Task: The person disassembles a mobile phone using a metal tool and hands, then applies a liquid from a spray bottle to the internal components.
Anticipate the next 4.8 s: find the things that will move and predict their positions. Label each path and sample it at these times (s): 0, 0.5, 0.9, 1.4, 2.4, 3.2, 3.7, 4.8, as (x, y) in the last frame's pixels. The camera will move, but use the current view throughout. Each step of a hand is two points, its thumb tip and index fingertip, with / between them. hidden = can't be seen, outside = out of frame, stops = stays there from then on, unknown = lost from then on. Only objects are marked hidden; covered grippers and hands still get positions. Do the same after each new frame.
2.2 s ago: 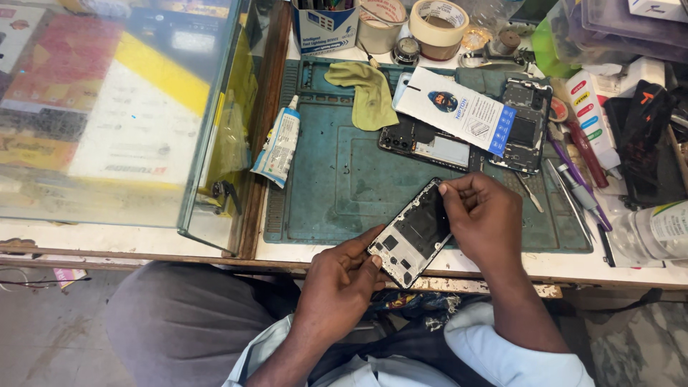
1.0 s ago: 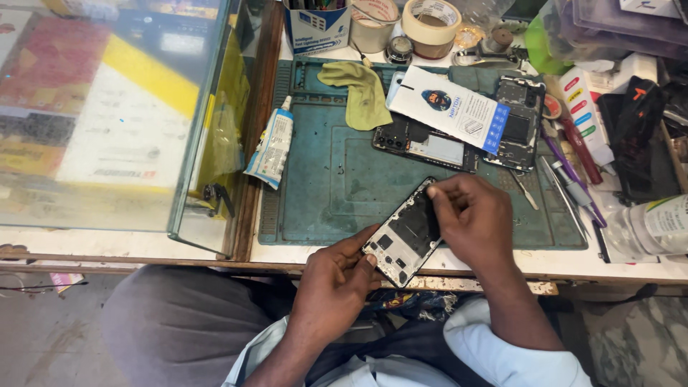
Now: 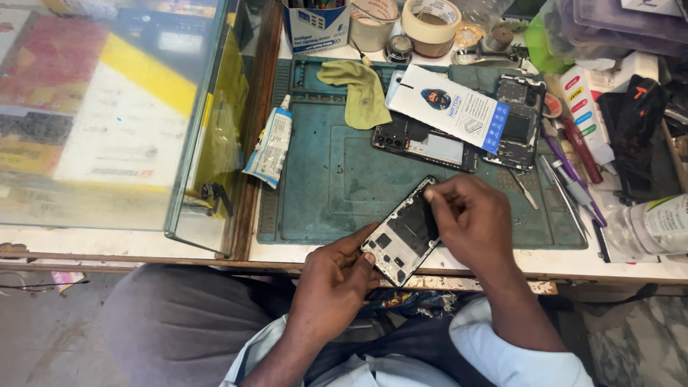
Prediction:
small thin metal blade: (425, 191) (418, 194) (408, 204) (399, 217) (394, 219) (398, 216) (396, 216) (400, 211)
right hand: (430, 193)/(432, 192) (424, 197)/(429, 198) (414, 208)/(424, 211) (405, 225)/(408, 222) (399, 225)/(409, 226) (403, 221)/(411, 224) (402, 221)/(414, 223) (406, 216)/(417, 220)

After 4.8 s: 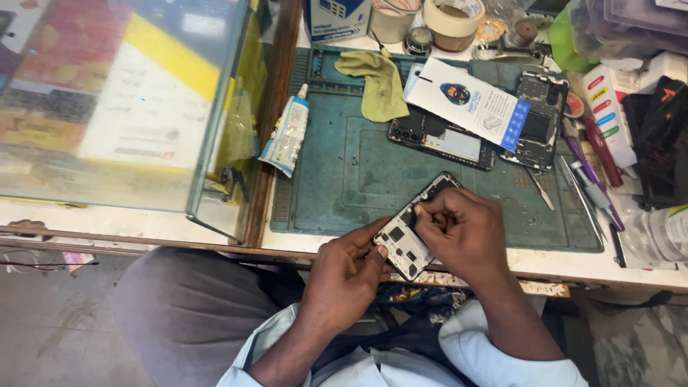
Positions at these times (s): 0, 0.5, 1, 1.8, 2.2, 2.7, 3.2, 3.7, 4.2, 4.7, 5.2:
small thin metal blade: (415, 205) (412, 212) (418, 205) (412, 213) (411, 212) (433, 193) (440, 194) (388, 232) (395, 224) (406, 214) (392, 226)
left hand: (385, 250)/(394, 221) (384, 251)/(393, 222) (384, 250)/(393, 221) (384, 251)/(393, 223) (384, 252)/(391, 224) (378, 248)/(377, 212) (388, 253)/(378, 218) (390, 254)/(382, 224) stops
right hand: (420, 211)/(431, 215) (415, 219)/(428, 222) (419, 210)/(431, 213) (415, 221)/(429, 223) (417, 220)/(432, 222) (437, 196)/(437, 194) (445, 196)/(445, 193) (395, 237)/(407, 235) (401, 226)/(409, 226) (410, 217)/(418, 219) (398, 230)/(410, 232)

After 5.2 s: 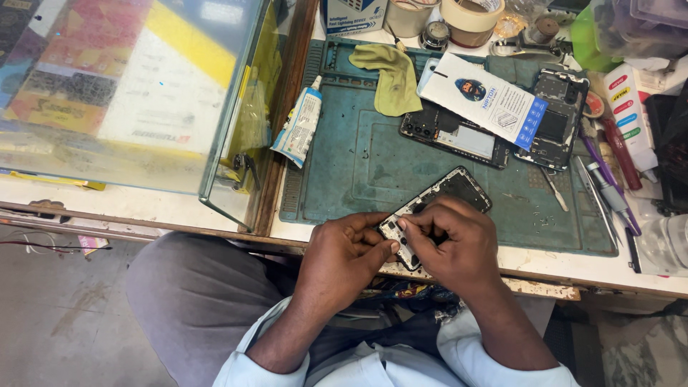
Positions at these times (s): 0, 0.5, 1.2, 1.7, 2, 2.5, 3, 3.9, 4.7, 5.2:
black and silver phone frame: (434, 216) (434, 215) (434, 214) (433, 217) (433, 217) (433, 216) (434, 216) (433, 216) (435, 212) (444, 197)
small thin metal blade: (398, 219) (391, 223) (394, 215) (417, 200) (391, 224) (398, 217) (394, 220) (410, 206) (426, 202) (427, 183)
left hand: (394, 245)/(387, 217) (393, 246)/(387, 218) (393, 245)/(389, 219) (392, 246)/(386, 220) (389, 245)/(387, 216) (391, 246)/(385, 220) (392, 246)/(386, 220) (394, 247)/(388, 222) (402, 249)/(393, 212) (405, 207)/(405, 182)
right hand: (404, 223)/(416, 225) (396, 227)/(408, 228) (400, 219)/(412, 219) (423, 204)/(429, 209) (396, 229)/(411, 233) (403, 221)/(417, 225) (400, 224)/(412, 226) (415, 208)/(424, 215) (432, 205)/(436, 201) (433, 191)/(434, 182)

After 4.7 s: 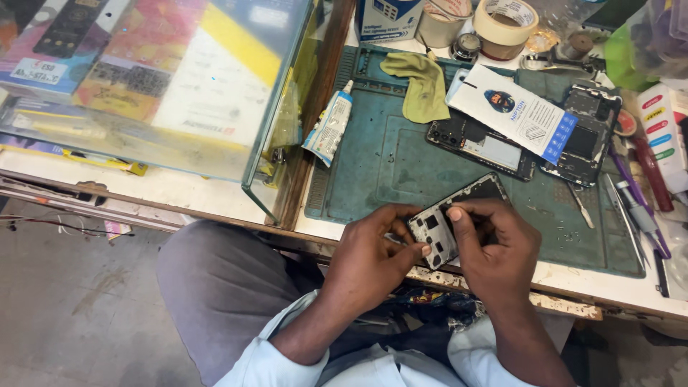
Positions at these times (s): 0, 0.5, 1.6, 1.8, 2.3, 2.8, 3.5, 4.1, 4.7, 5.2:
black and silver phone frame: (458, 218) (467, 204) (459, 190) stops
small thin metal blade: (449, 207) (451, 189) (415, 179) (420, 176) (416, 179) (417, 179) (416, 178) (414, 168) (419, 178) (409, 172)
left hand: (422, 252)/(415, 215) (428, 211)/(428, 187) (412, 205)/(418, 175) (414, 205)/(418, 172) (411, 204)/(416, 173) (413, 203)/(418, 173) (413, 202)/(420, 171) (414, 207)/(420, 177) (413, 206)/(421, 175) (413, 206)/(422, 181)
right hand: (455, 211)/(459, 207) (457, 197)/(458, 188) (420, 181)/(428, 186) (423, 179)/(431, 185) (418, 182)/(424, 180) (423, 182)/(421, 172) (426, 180)/(423, 172) (421, 169)/(426, 167) (425, 179)/(425, 174) (415, 176)/(422, 172)

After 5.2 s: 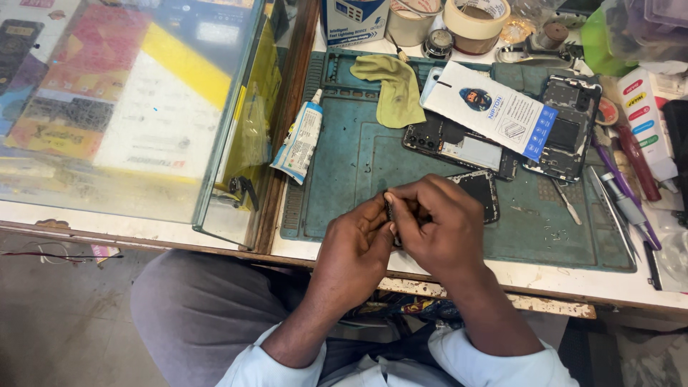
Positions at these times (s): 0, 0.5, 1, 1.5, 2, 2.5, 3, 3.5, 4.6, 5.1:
small thin metal blade: (386, 193) (391, 199) (392, 197) (394, 192) (392, 196) (391, 205) (398, 202) (397, 209) (389, 201) (441, 202)
left hand: (394, 226)/(402, 198) (393, 227)/(401, 192) (393, 228)/(401, 193) (391, 230)/(401, 197) (391, 230)/(401, 196) (394, 231)/(403, 201) (393, 228)/(397, 187) (387, 231)/(396, 187) (393, 233)/(406, 200) (395, 230)/(392, 179)
right hand: (393, 197)/(399, 192) (397, 203)/(400, 195) (398, 200)/(400, 194) (396, 196)/(405, 197) (396, 200)/(405, 197) (399, 211)/(403, 207) (404, 206)/(404, 196) (404, 214)/(405, 206) (400, 205)/(398, 197) (448, 208)/(451, 203)

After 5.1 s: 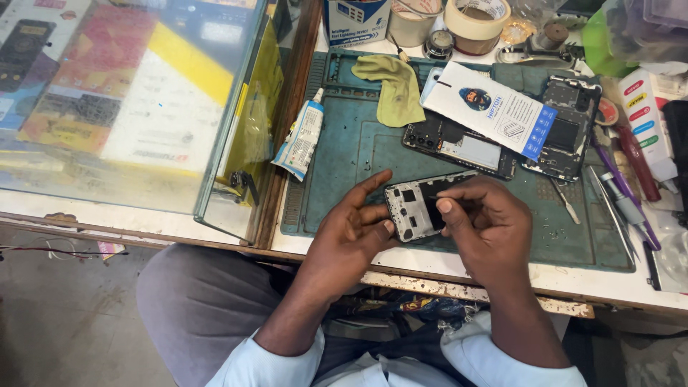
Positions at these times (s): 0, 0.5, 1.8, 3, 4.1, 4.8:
black and silver phone frame: (434, 206) (439, 206) (440, 206) (442, 231) (423, 217) (423, 217)
small thin metal blade: (435, 198) (437, 199) (434, 200) (461, 209) (383, 204) (388, 193)
left hand: (390, 225)/(388, 175) (370, 202)/(386, 190) (392, 212)/(396, 189) (373, 187)/(373, 195) (388, 271)/(394, 223) (394, 270)/(394, 224)
right hand: (441, 203)/(445, 199) (443, 205)/(446, 201) (441, 207)/(440, 201) (468, 212)/(463, 199) (388, 205)/(390, 200) (393, 196)/(403, 197)

